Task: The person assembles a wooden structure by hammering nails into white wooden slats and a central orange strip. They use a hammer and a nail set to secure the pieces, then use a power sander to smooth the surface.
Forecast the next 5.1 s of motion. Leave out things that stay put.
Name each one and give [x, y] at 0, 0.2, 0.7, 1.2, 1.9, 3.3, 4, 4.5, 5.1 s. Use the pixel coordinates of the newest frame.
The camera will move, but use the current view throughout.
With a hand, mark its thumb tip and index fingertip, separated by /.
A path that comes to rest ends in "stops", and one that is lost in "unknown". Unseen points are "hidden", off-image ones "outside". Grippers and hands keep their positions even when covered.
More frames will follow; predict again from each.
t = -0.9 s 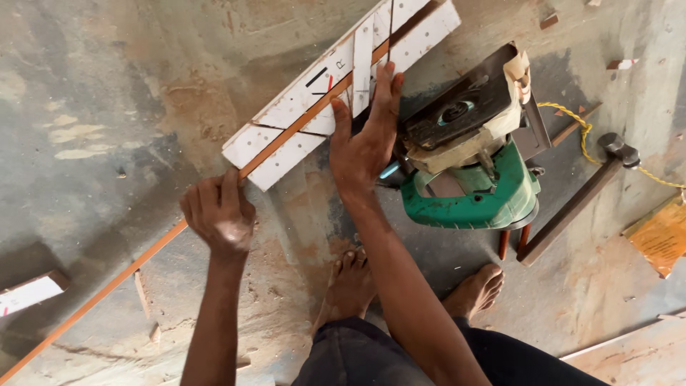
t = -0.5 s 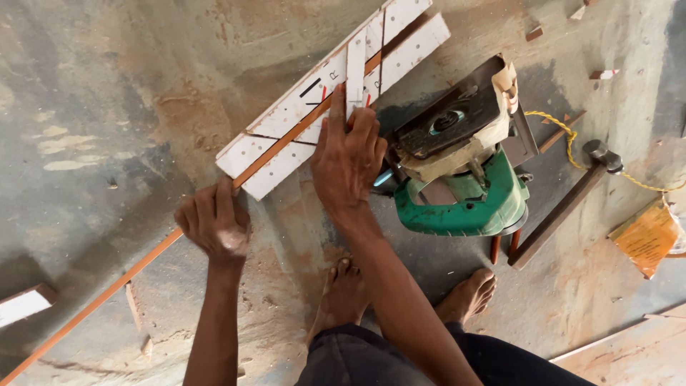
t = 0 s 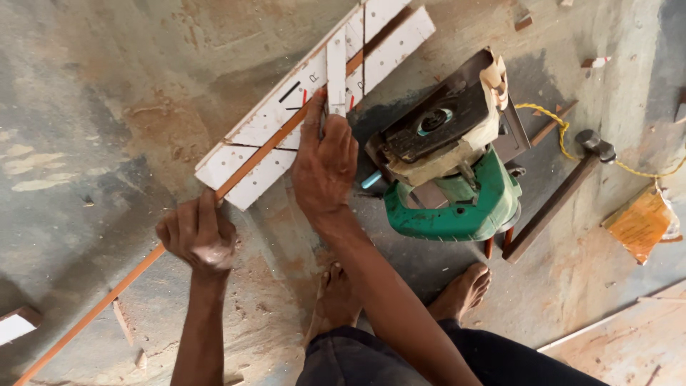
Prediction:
long orange wooden strip: [156, 252] [159, 251] [162, 253] [143, 272] [171, 246] [175, 241] [179, 236] [181, 237] [186, 236]
green circular power saw: [448, 159] [448, 159] [448, 159] [448, 159] [448, 159] [426, 138] [416, 134] [415, 122] [418, 109]
left hand: [218, 193]/[212, 193] [217, 193]/[213, 193] [216, 191]/[214, 192] [228, 190]/[207, 175] [316, 96]/[300, 58] [325, 91]/[303, 61] [327, 91]/[300, 66] stops
right hand: [319, 131]/[325, 91] [318, 136]/[325, 92] [317, 135]/[325, 90] [312, 129]/[324, 90] [496, 243]/[496, 225] [442, 176]/[443, 162] [432, 161]/[437, 157] [434, 141]/[438, 150] [433, 128]/[438, 143]

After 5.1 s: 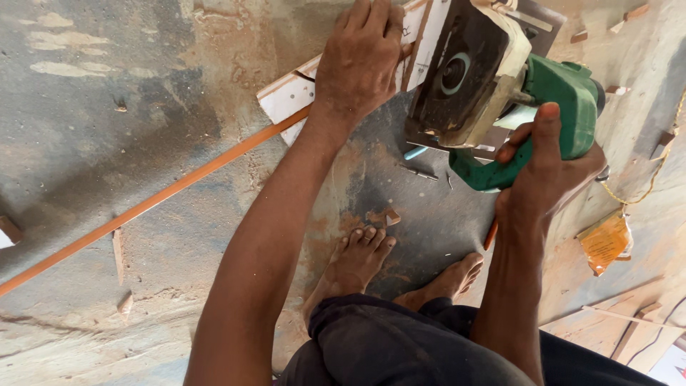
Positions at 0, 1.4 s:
green circular power saw: [507, 86] [515, 68]
right hand: [549, 103]/[533, 122] [565, 78]/[552, 92]

